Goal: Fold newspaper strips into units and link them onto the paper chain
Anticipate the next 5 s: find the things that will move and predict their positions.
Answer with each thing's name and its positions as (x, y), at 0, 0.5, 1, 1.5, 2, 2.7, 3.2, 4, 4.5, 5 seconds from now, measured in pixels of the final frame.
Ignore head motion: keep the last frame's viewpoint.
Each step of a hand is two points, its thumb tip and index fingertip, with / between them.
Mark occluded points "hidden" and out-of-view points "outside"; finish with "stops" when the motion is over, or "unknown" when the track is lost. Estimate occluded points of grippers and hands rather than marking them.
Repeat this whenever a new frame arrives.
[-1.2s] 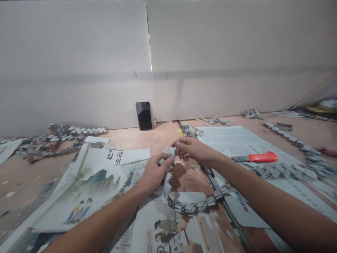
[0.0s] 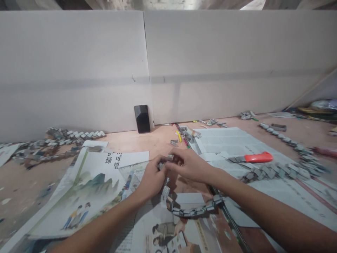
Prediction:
long zigzag paper chain: (212, 204) (249, 175) (222, 158) (247, 163) (247, 165) (237, 170) (203, 174) (206, 188) (208, 192) (207, 194)
small folded newspaper unit: (170, 157) hidden hidden hidden hidden hidden (174, 146) (168, 157) stops
left hand: (171, 162)/(172, 164) (150, 149)/(154, 153) (162, 153)/(161, 150) (162, 153)/(161, 149) (159, 152)/(158, 148) (163, 155)/(162, 151) (168, 162)/(167, 157) (159, 150)/(172, 156) (163, 156)/(168, 165) (164, 155)/(170, 162)
right hand: (168, 163)/(170, 164) (176, 201)/(181, 202) (198, 148)/(206, 151) (180, 161)/(184, 165) (179, 164)/(183, 167) (170, 172)/(162, 169) (174, 146)/(177, 145) (171, 160)/(162, 155) (173, 158)/(168, 155) (174, 160)/(168, 159)

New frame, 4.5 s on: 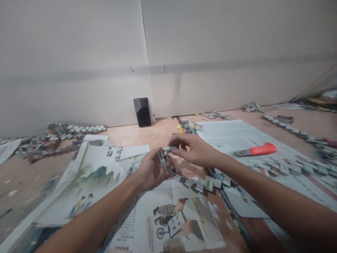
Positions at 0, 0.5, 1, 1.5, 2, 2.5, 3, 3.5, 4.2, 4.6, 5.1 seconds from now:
small folded newspaper unit: (170, 149) (170, 151) (171, 151) (169, 150) (169, 150) (169, 151) (167, 154) (176, 143) (184, 146) (175, 159) (175, 160)
left hand: (164, 149)/(168, 157) (165, 148)/(171, 154) (164, 146)/(171, 158) (165, 146)/(171, 159) (163, 146)/(172, 158) (166, 148)/(172, 154) (166, 157)/(170, 157) (173, 161)/(170, 164) (164, 164)/(165, 163) (171, 154)/(169, 150) (171, 155)/(168, 152)
right hand: (174, 150)/(169, 148) (175, 152)/(169, 152) (175, 153)/(171, 141) (172, 152)/(170, 139) (171, 152)/(170, 139) (172, 152)/(171, 139) (171, 156)/(171, 143) (179, 143)/(181, 135) (185, 145)/(184, 143) (167, 166)/(169, 160) (166, 167)/(162, 160)

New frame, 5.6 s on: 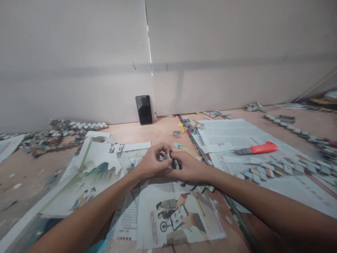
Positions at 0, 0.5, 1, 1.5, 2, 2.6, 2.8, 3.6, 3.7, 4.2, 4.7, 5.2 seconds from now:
long zigzag paper chain: (202, 188) (211, 185) (206, 176) (205, 177) (205, 178) (208, 179) (211, 181) (210, 180) (210, 179) (210, 182) (212, 183) (215, 187)
small folded newspaper unit: (175, 164) (172, 154) (176, 145) (170, 143) (170, 144) (170, 145) (171, 144) (170, 143) (171, 144) (171, 145) (170, 146) (171, 149)
left hand: (172, 160)/(168, 157) (169, 149)/(170, 152) (164, 144)/(165, 147) (161, 141)/(165, 142) (164, 143)/(168, 144) (171, 149)/(172, 145) (172, 148)/(172, 143) (171, 148)/(169, 142) (170, 147)/(167, 142) (169, 147)/(166, 147) (168, 146)/(171, 147) (169, 147)/(174, 150)
right hand: (165, 172)/(165, 167) (170, 156)/(168, 154) (174, 142)/(172, 142) (173, 144)/(175, 151) (175, 144)/(181, 154) (176, 146)/(181, 154) (176, 145)/(183, 152) (175, 145)/(175, 148) (174, 142)/(175, 147) (170, 146)/(174, 148) (170, 147)/(171, 147) (170, 151)/(169, 150)

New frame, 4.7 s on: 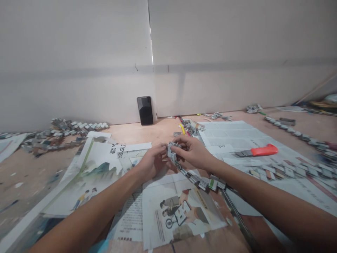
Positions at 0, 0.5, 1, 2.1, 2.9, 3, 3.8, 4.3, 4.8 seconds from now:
left hand: (169, 147)/(172, 148) (170, 148)/(175, 151) (170, 148)/(174, 151) (169, 146)/(171, 150) (168, 148)/(170, 149) (170, 149)/(169, 149) (172, 150)/(172, 143) (173, 153)/(170, 141) (177, 155)/(170, 143)
right hand: (172, 148)/(172, 148) (171, 153)/(171, 151) (174, 148)/(176, 153) (172, 149)/(177, 153) (171, 147)/(174, 153) (171, 147)/(172, 151) (171, 147)/(173, 148) (172, 150)/(172, 148) (170, 151)/(166, 152)

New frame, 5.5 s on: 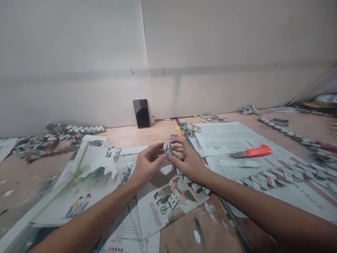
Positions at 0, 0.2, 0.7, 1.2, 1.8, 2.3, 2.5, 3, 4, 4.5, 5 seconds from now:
long zigzag paper chain: (205, 190) (206, 190) (206, 191) (209, 194) (208, 194) (208, 194) (208, 193) (207, 193) (209, 187) (206, 186) (209, 180)
small folded newspaper unit: (167, 148) (167, 150) (167, 153) (167, 153) (164, 153) (164, 151) (164, 152) (163, 155) (160, 149) (162, 151) hidden
left hand: (167, 155)/(165, 145) (168, 155)/(167, 147) (167, 160)/(166, 151) (164, 157)/(163, 151) (163, 158)/(162, 153) (164, 156)/(161, 152) (164, 152)/(160, 152) (162, 148)/(154, 155) (158, 146)/(161, 144) (162, 147)/(161, 149) (155, 144)/(156, 149)
right hand: (168, 157)/(170, 145) (169, 158)/(170, 147) (168, 162)/(170, 152) (168, 161)/(168, 151) (167, 164)/(165, 153) (167, 163)/(166, 151) (167, 165)/(167, 148) (170, 168)/(163, 150) (170, 155)/(169, 154) (169, 159)/(171, 154) (174, 140)/(172, 134)

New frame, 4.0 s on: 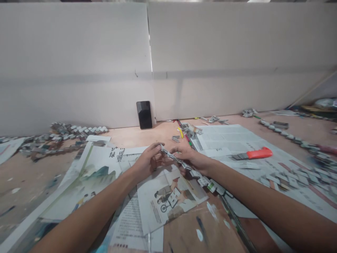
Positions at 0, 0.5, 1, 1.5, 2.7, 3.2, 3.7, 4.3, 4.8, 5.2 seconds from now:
long zigzag paper chain: (212, 186) (209, 185) (211, 180) (210, 181) (211, 182) (211, 184) (209, 187) (209, 193) (209, 193) (209, 186)
small folded newspaper unit: (176, 138) (176, 138) (176, 139) (171, 136) (172, 146) (170, 147) (168, 151) (167, 154) (169, 153) (172, 144)
left hand: (162, 146)/(164, 145) (165, 148)/(164, 150) (159, 145)/(160, 149) (161, 145)/(163, 148) (163, 149)/(164, 150) (167, 152)/(168, 151) (165, 154)/(168, 155) (166, 153)/(172, 156) (166, 149)/(172, 155) (162, 148)/(168, 153)
right hand: (173, 155)/(172, 155) (172, 159)/(174, 154) (177, 141)/(174, 135) (169, 137)/(171, 135) (172, 149)/(169, 145) (170, 152)/(167, 148) (168, 157)/(166, 152) (169, 158)/(164, 155) (169, 158)/(165, 154) (170, 150)/(169, 144)

